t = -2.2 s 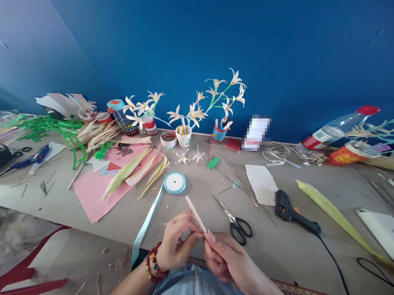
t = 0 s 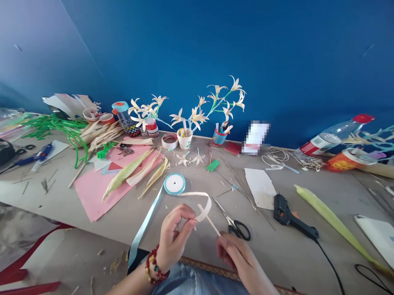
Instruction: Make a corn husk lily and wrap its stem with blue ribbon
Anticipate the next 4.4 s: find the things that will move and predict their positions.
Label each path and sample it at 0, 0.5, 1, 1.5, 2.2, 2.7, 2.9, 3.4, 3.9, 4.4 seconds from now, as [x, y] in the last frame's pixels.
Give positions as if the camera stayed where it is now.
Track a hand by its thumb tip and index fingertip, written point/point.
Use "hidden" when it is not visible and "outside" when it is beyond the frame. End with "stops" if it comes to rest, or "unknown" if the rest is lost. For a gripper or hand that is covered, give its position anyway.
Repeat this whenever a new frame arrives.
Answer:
long wooden stick: [219, 234] [210, 235] [227, 242] [272, 220] [261, 215] stops
pale corn husk strip: [208, 202] [210, 222] [216, 240] [192, 201] [215, 226] [217, 223] [224, 228] [208, 211] [196, 201] [203, 201]
black-handled scissors: [231, 221] [231, 221] [231, 221] [231, 221] [231, 221] [231, 221] [231, 221] [231, 221] [234, 219] [220, 234]
left hand: [193, 220]/[195, 226] [203, 233]/[207, 240] [192, 226]/[195, 232] [180, 212]/[181, 220] [194, 226]/[195, 233] [195, 231]/[191, 236] [196, 222]/[195, 223] [209, 231]/[204, 230] [199, 203]/[194, 205] [206, 204]/[203, 208]
right hand: [219, 236]/[221, 259] [209, 230]/[219, 256] [230, 238]/[241, 268] [273, 224]/[266, 233] [221, 235]/[212, 213] [235, 223]/[228, 225] [236, 226]/[228, 229] [242, 215]/[238, 214] [240, 232]/[242, 231] [229, 259]/[217, 249]

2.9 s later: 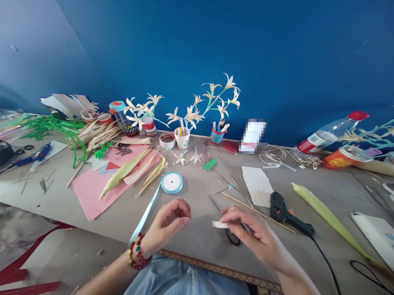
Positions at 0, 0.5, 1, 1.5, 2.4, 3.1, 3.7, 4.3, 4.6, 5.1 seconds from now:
pale corn husk strip: [219, 225] [203, 208] [191, 198] [198, 198] [197, 194] [203, 206] [204, 226] [203, 208] [202, 207] [201, 206]
black-handled scissors: [227, 222] [227, 222] [230, 217] [214, 231] [214, 229] [235, 213] [220, 212] [208, 230] stops
left hand: [191, 219]/[190, 220] [203, 227]/[199, 227] [194, 200]/[189, 203] [200, 201]/[198, 205] [201, 197]/[199, 202] [206, 207]/[204, 213] [201, 227]/[200, 235] [199, 206]/[198, 214] [198, 205]/[197, 218] [197, 204]/[196, 220]
right hand: [230, 223]/[223, 226] [237, 212]/[233, 211] [236, 229]/[238, 228] [222, 255]/[213, 246] [217, 242]/[217, 245] [217, 220]/[222, 217] [208, 223]/[216, 218] [210, 245]/[208, 248] [206, 245]/[206, 248] [205, 243]/[206, 248]

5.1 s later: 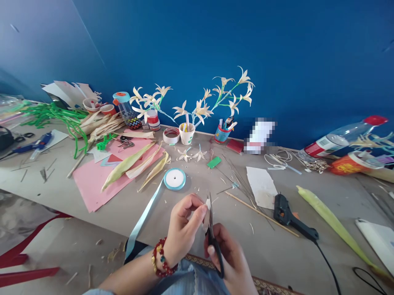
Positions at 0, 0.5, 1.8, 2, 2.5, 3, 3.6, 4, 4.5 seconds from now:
pale corn husk strip: [207, 205] [207, 204] [210, 217] [210, 223] [215, 224] [218, 223] [211, 194] [207, 191] [205, 191]
black-handled scissors: [211, 228] [211, 227] [222, 237] [226, 237] [237, 230] [251, 219] [246, 220] [217, 227] [217, 227]
left hand: [204, 203]/[202, 219] [205, 203]/[203, 218] [214, 213]/[207, 218] [217, 213]/[210, 217] [222, 213]/[214, 217] [225, 214]/[226, 213] [219, 216]/[219, 222] [212, 206]/[210, 213] [212, 204]/[210, 212]
right hand: [209, 243]/[209, 247] [210, 243]/[210, 248] [229, 253]/[226, 256] [233, 255]/[230, 257] [238, 242]/[237, 247] [230, 227]/[236, 219] [222, 220]/[228, 218] [214, 242]/[216, 243] [214, 245]/[216, 245]

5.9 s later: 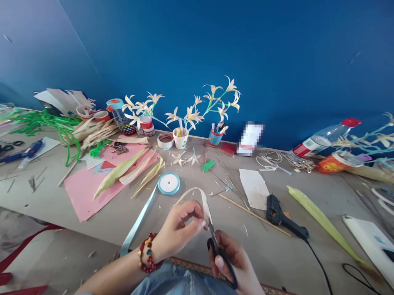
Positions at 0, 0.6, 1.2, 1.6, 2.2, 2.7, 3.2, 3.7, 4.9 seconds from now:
pale corn husk strip: [203, 196] [203, 196] [205, 196] [208, 197] [203, 217] [200, 215] [199, 217] [200, 219] [203, 224]
black-handled scissors: [214, 238] [213, 237] [215, 237] [216, 235] [218, 242] [226, 261] [227, 254] [228, 254] [220, 255]
left hand: [206, 220]/[203, 227] [206, 220]/[201, 228] [206, 220]/[200, 229] [203, 213]/[198, 221] [196, 215]/[190, 220] [191, 215]/[183, 216] [189, 222]/[180, 222] [187, 224]/[179, 225] [184, 229]/[171, 227]
right hand: [219, 258]/[216, 256] [217, 256]/[218, 258] [217, 255]/[218, 260] [216, 252]/[219, 259] [226, 266]/[223, 263] [235, 291]/[242, 279] [242, 282]/[245, 270] [238, 279]/[244, 267] [224, 279]/[236, 267]

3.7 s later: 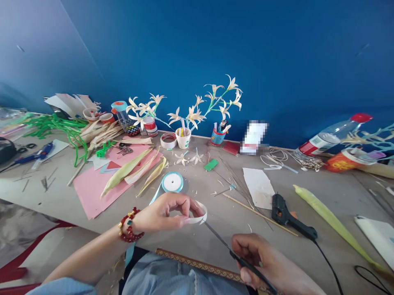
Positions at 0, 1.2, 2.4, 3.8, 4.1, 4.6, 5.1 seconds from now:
pale corn husk strip: [203, 216] [205, 221] [217, 220] [221, 227] [221, 228] [199, 217] [199, 218]
black-handled scissors: [231, 252] [224, 253] [220, 242] [220, 245] [220, 244] [220, 245] [220, 238]
left hand: [190, 222]/[183, 222] [187, 226]/[175, 224] [193, 215]/[190, 219] [196, 215]/[188, 219] [197, 216]/[188, 219] [197, 217]/[190, 218] [197, 210]/[192, 213]
right hand: [241, 275]/[248, 265] [227, 276]/[240, 265] [218, 256]/[232, 255] [225, 264]/[232, 259] [222, 263]/[233, 259] [221, 261]/[234, 258] [224, 250]/[230, 252]

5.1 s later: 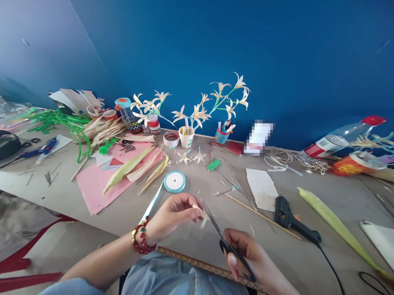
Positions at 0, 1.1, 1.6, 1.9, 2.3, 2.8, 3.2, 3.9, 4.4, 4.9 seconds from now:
pale corn husk strip: [203, 218] [204, 215] [201, 212] [201, 211] [201, 211] [200, 213] [200, 214] [206, 224] [209, 220] [202, 208]
black-handled scissors: [223, 239] [229, 211] [214, 235] [213, 235] [215, 237] [215, 239] [217, 236] [226, 215] [235, 208] [210, 234]
left hand: [201, 210]/[196, 213] [205, 212]/[202, 218] [204, 213]/[198, 219] [204, 215]/[199, 220] [205, 214]/[198, 219] [204, 215]/[196, 220] [204, 214]/[196, 221] [205, 215]/[201, 222] [210, 226]/[203, 228] [207, 214]/[201, 218]
right hand: [228, 251]/[233, 254] [210, 223]/[216, 221] [212, 253]/[224, 250] [215, 254]/[224, 251] [215, 253]/[223, 252] [212, 252]/[225, 255] [216, 243]/[228, 250] [212, 229]/[218, 225] [218, 221]/[220, 220] [207, 249]/[212, 253]

